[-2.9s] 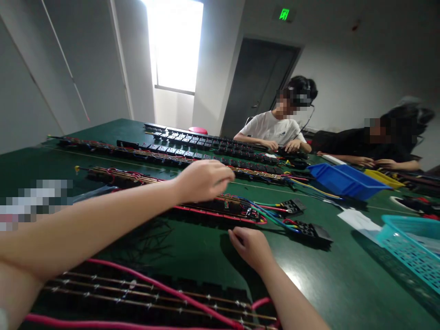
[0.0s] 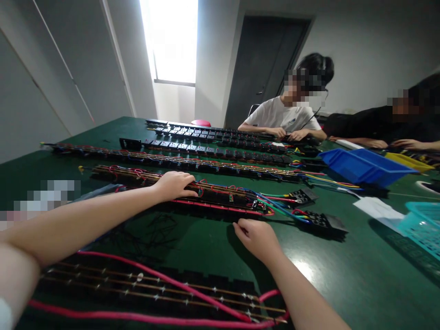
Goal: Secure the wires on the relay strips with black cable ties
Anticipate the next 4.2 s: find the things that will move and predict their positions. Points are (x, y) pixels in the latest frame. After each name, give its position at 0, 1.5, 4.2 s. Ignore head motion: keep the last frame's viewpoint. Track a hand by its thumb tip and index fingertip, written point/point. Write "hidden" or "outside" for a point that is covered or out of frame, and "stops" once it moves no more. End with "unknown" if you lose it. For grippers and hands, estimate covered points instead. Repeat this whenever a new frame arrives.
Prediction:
pair of medium relay strips with terminal blocks: (192, 190) (210, 179) (210, 166)
left hand: (192, 190)/(193, 182) (197, 178)/(200, 169) (188, 159)/(187, 153)

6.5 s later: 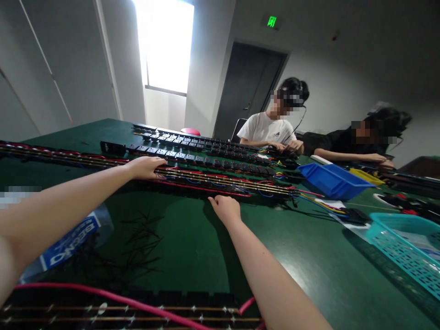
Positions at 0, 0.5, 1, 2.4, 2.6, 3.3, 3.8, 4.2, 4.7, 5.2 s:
short relay strip with loose pink wire: (124, 313) (124, 313) (124, 313) (121, 296) (120, 296) (114, 295) (118, 301) (112, 297) (127, 290) outside
long wired relay strip: (155, 171) (152, 181) (149, 185) (83, 197) stops
grey-handled scissors: hidden hidden hidden outside outside outside outside (207, 247) (202, 255) (202, 255)
left hand: (163, 174)/(166, 167) (159, 185)/(163, 176) (161, 189)/(165, 180) (119, 325)/(138, 286) (117, 321)/(136, 282) (112, 313)/(129, 270) (114, 311)/(126, 271) (116, 311)/(125, 272) (118, 309)/(124, 270) outside

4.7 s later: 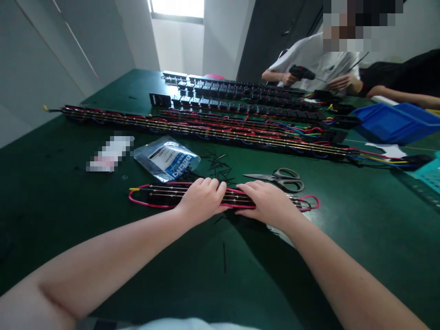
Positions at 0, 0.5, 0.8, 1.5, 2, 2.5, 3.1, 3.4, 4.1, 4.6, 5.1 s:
short relay strip with loose pink wire: (223, 197) (243, 241) (255, 295) (269, 282) (274, 229) (270, 229) (254, 218) (266, 210) (277, 211) (266, 193) (258, 192)
small bunch of black cable ties: (241, 224) (248, 226) (252, 227) (254, 189) stops
left hand: (226, 203)/(221, 186) (235, 252)/(237, 226) (215, 249)/(243, 258) (229, 199)/(242, 194) (212, 215)/(218, 203) (202, 236)/(210, 208) (199, 221)/(208, 199) (202, 203)/(206, 176) (244, 236)/(243, 229) (286, 278)/(283, 242) (271, 249)/(263, 234)
right hand: (236, 208)/(236, 189) (265, 257)/(259, 232) (297, 310)/(283, 278) (308, 299)/(298, 272) (290, 245)/(290, 216) (275, 240)/(282, 211) (244, 236)/(232, 209) (245, 217)/(234, 199) (234, 184)/(238, 175) (235, 146)/(244, 145) (265, 127)/(265, 137)

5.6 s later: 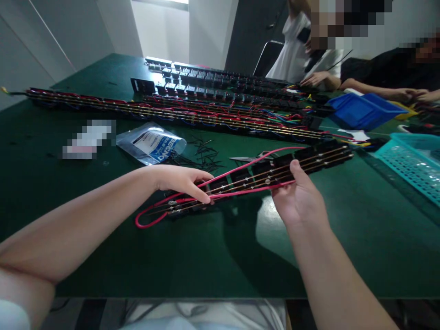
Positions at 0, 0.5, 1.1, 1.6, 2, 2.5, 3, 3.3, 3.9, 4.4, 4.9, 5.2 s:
short relay strip with loose pink wire: (254, 178) (248, 204) (245, 205) (242, 204) (244, 202) (245, 200) (272, 190) (276, 190) (270, 186) (270, 187) (267, 185) (259, 180)
left hand: (211, 205)/(218, 193) (207, 208)/(214, 196) (209, 206)/(214, 197) (213, 207)/(217, 194) (216, 202)/(217, 190) (186, 211)/(191, 193) (204, 192)/(208, 182) (203, 192)/(206, 182) (203, 189)/(199, 179) (199, 189)/(195, 183) (198, 188)/(194, 183) (200, 190)/(197, 181)
right hand: (289, 158)/(291, 160) (302, 208)/(294, 201) (318, 226)/(293, 210) (326, 237)/(290, 214) (267, 203)/(256, 167) (220, 208)/(230, 199) (228, 195)/(228, 178) (220, 179)/(217, 183) (225, 178)/(222, 182) (226, 194)/(225, 201) (211, 186)/(211, 175) (210, 188)/(210, 178)

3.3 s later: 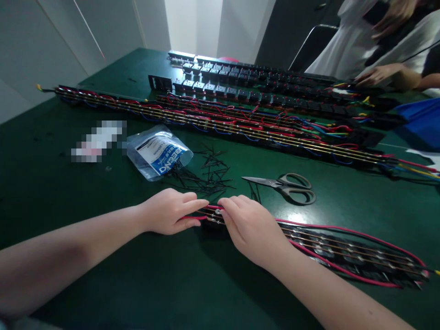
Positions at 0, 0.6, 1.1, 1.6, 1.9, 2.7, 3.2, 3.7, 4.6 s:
short relay strip with loose pink wire: (296, 242) (287, 237) (288, 237) (282, 235) (272, 226) (257, 219) (254, 224) (263, 227) (267, 228)
left hand: (200, 220)/(207, 204) (200, 216)/(199, 199) (195, 215)/(194, 203) (194, 214)/(193, 204) (196, 217)/(197, 202) (193, 219)/(198, 204) (196, 207)/(190, 214) stops
right hand: (221, 209)/(219, 211) (227, 209)/(223, 213) (222, 239)/(221, 246) (210, 215)/(212, 200) (208, 217)/(210, 203) (213, 217)/(207, 208) (203, 224)/(200, 219) (204, 226)/(202, 219) (203, 228)/(199, 211)

